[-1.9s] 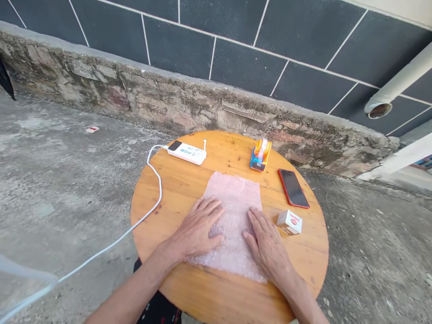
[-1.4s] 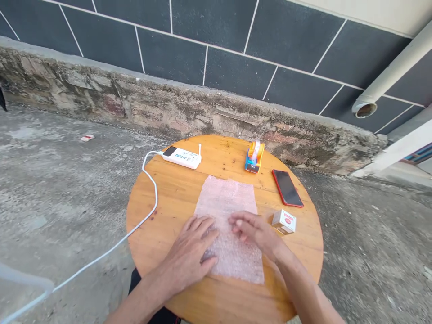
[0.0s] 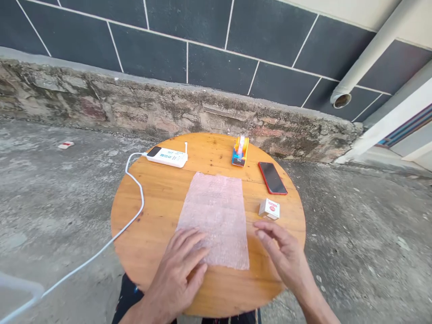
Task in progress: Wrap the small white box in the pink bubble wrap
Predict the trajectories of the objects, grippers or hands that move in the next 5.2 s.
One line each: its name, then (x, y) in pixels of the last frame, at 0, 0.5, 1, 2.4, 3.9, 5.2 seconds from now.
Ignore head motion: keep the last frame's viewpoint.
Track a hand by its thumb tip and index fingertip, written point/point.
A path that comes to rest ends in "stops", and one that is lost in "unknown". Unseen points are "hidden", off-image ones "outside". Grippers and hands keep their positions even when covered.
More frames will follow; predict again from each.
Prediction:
small white box with red logo: (270, 210) (269, 209) (221, 217) (213, 213) (213, 212) (216, 226)
left hand: (198, 260)/(211, 253) (196, 258)/(206, 253) (196, 259)/(205, 255) (195, 259)/(204, 257) (198, 252)/(210, 243) (205, 229)/(211, 234)
right hand: (261, 234)/(255, 228) (265, 214)/(273, 199) (222, 225)/(224, 206) (221, 225)/(221, 204) (229, 251)/(223, 258) (234, 220)/(224, 211)

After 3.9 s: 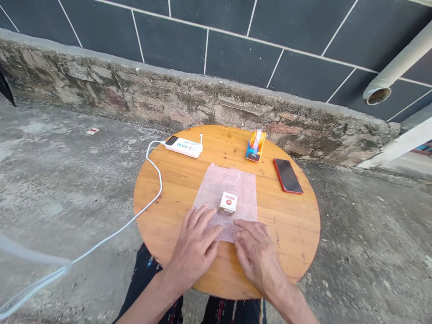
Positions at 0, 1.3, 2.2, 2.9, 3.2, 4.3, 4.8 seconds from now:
small white box with red logo: (228, 203) (231, 216) (230, 226) (226, 226) (225, 226) (222, 226) (225, 224)
pink bubble wrap sheet: (226, 203) (231, 210) (228, 215) (227, 211) stops
left hand: (213, 238)/(224, 232) (221, 218)/(227, 223) (224, 220)/(229, 222) (224, 215)/(226, 219) (222, 214)/(225, 214) (205, 220)/(200, 227) (213, 214)/(201, 208)
right hand: (244, 241)/(237, 247) (251, 213)/(240, 203) (246, 223)/(243, 217) (236, 238)/(227, 229) (235, 234)/(225, 228) (236, 229)/(226, 227) (236, 230)/(227, 229)

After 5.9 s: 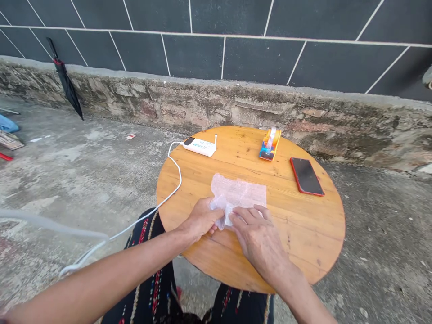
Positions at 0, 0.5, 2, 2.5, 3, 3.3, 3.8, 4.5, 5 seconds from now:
pink bubble wrap sheet: (237, 202) (239, 200) (244, 203) (246, 208) (246, 211) (244, 210) (243, 206) (241, 203) (238, 201)
left hand: (224, 213)/(225, 212) (227, 207)/(225, 209) (228, 227)/(240, 225) (229, 229)/(242, 227) (228, 227)/(242, 228) (228, 228)/(240, 229) (230, 228)/(239, 232) (231, 228)/(240, 234) (227, 227)/(240, 231)
right hand: (237, 224)/(230, 221) (236, 223)/(230, 220) (241, 226)/(238, 212) (252, 230)/(253, 209) (263, 240)/(261, 230) (254, 226)/(252, 233) (249, 221)/(255, 227) (243, 216)/(238, 221) (242, 227)/(240, 205)

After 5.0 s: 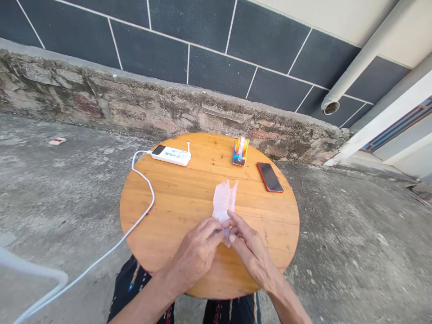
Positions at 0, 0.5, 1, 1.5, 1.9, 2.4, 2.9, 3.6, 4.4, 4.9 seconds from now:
pink bubble wrap sheet: (225, 210) (224, 206) (226, 212) (226, 212) (226, 214) (222, 213) (225, 211) (224, 213) (220, 225) (219, 225)
left hand: (217, 239)/(231, 239) (221, 231)/(228, 228) (220, 229)/(226, 237) (219, 229)/(228, 236) (220, 231)/(230, 236) (221, 229)/(227, 238) (222, 228)/(232, 233) (220, 241)/(233, 224) (211, 251)/(229, 237) (214, 246)/(228, 233)
right hand: (232, 235)/(227, 214) (230, 236)/(226, 209) (243, 220)/(237, 209) (237, 212)/(228, 213) (231, 209)/(222, 214) (231, 210)/(220, 208) (235, 225)/(228, 213) (230, 240)/(223, 222) (228, 249)/(221, 231) (227, 245)/(220, 230)

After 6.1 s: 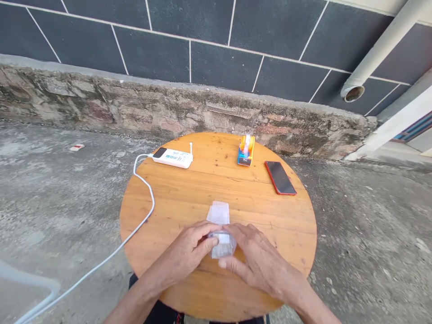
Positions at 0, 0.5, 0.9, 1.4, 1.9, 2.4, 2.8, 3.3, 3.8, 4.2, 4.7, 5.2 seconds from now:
small white box with red logo: (222, 240) (222, 235) (220, 233) (221, 232) (218, 231) (215, 228) (215, 225) (210, 231) stops
pink bubble wrap sheet: (221, 233) (220, 230) (217, 230) (218, 230) (216, 228) (214, 225) (213, 223) (210, 230) stops
left hand: (218, 238)/(230, 227) (214, 229)/(221, 220) (210, 213)/(209, 223) (209, 218)/(207, 226) (202, 220)/(202, 225) (203, 219)/(202, 225) (200, 218)/(200, 226) (207, 232)/(208, 217) (208, 232)/(206, 219) (209, 229)/(208, 220) stops
right hand: (222, 258)/(220, 233) (220, 250)/(222, 239) (221, 249)/(225, 241) (223, 248)/(226, 241) (217, 232)/(224, 232) (214, 227)/(226, 225) (213, 219)/(214, 219) (212, 225)/(215, 229) (220, 231)/(211, 228) (224, 228)/(213, 223) (229, 225)/(216, 214) (210, 201)/(212, 210)

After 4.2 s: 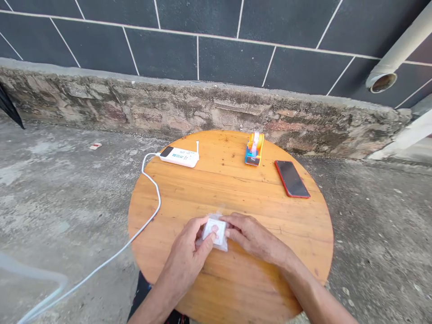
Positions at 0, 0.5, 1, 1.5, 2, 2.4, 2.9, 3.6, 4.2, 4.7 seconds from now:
right hand: (229, 232)/(217, 226) (235, 229)/(221, 216) (215, 202)/(217, 212) (219, 210)/(223, 213) (223, 202)/(225, 206) (221, 202)/(222, 199) (223, 202)/(224, 200) (221, 212)/(224, 212) (236, 199)/(230, 198) (228, 203)/(221, 197)

